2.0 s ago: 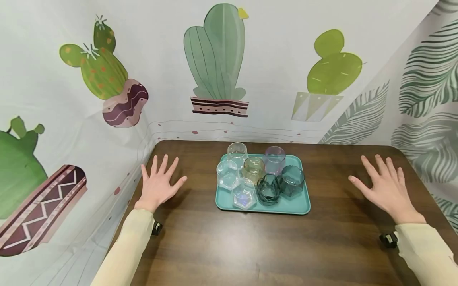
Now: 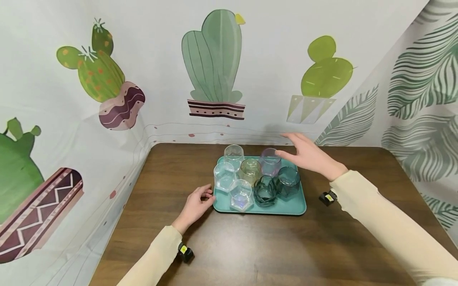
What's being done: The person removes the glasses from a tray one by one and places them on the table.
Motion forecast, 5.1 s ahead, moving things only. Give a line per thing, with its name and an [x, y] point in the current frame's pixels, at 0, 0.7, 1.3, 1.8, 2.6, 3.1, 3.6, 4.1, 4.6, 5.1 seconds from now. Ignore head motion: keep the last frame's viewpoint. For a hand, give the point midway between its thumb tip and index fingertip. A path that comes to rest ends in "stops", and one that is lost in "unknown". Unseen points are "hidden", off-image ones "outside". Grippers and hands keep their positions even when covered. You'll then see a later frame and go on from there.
clear faceted glass: [233, 156] [233, 156] [233, 156] [233, 155] [233, 151] [238, 140] [252, 134] [272, 132] [294, 132] [314, 136]
right hand: [280, 143] [249, 142] [236, 148] [232, 152] [234, 147] [239, 135] [254, 128] [275, 126] [296, 125] [319, 129]

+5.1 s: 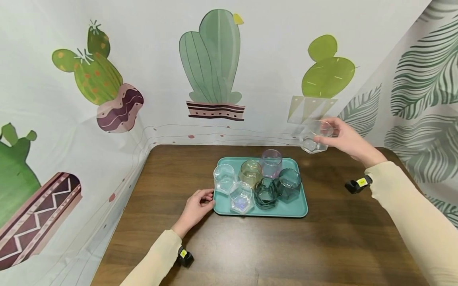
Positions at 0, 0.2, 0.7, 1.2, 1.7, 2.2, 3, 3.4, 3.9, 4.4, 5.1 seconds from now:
clear faceted glass: [316, 137] [324, 139] [343, 140] [359, 144] [366, 148] stops
right hand: [320, 130] [328, 132] [349, 133] [367, 137] [374, 140] [376, 144] [379, 143] [383, 140] [370, 142] [342, 158] [309, 177]

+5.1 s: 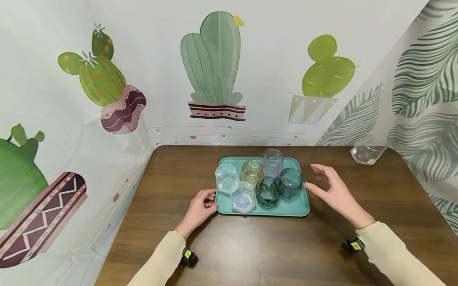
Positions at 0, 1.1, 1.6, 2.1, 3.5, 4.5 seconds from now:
smoky gray glass: [290, 183] [290, 182] [291, 183] [302, 178] [344, 149] [343, 151]
right hand: [310, 176] [295, 182] [295, 184] [308, 179] [352, 147] [347, 151]

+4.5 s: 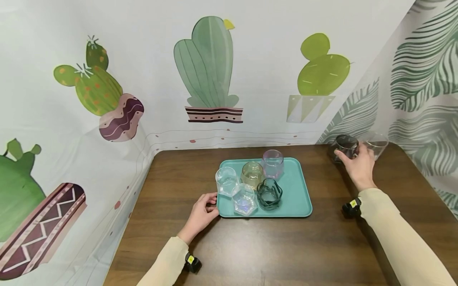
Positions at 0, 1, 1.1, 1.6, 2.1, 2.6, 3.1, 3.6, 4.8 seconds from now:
right hand: [348, 148] [353, 148] [353, 148] [355, 148] [357, 149] [338, 157] [311, 160] [289, 162] [276, 162]

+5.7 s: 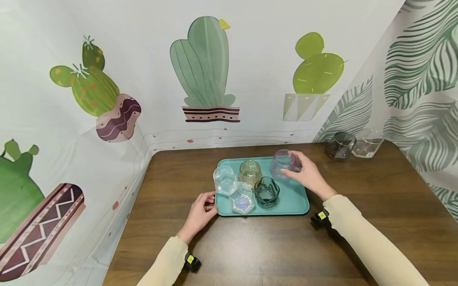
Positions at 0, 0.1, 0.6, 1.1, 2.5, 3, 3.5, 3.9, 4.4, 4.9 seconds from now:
purple glass: [283, 164] [285, 163] [300, 158] [314, 153] [316, 150] stops
right hand: [286, 162] [288, 161] [304, 155] [320, 150] [323, 150] [325, 150] [327, 151] [322, 155] [306, 166] [291, 177]

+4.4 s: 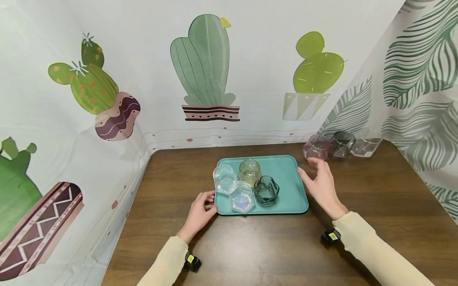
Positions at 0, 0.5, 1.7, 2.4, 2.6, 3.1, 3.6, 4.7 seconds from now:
dark green twisted glass: [266, 191] [266, 191] [267, 191] [269, 192] [271, 193] [283, 193] [301, 188] [356, 175]
right hand: [306, 165] [290, 176] [268, 188] [269, 191] [271, 192] [283, 192] [302, 186] [362, 172]

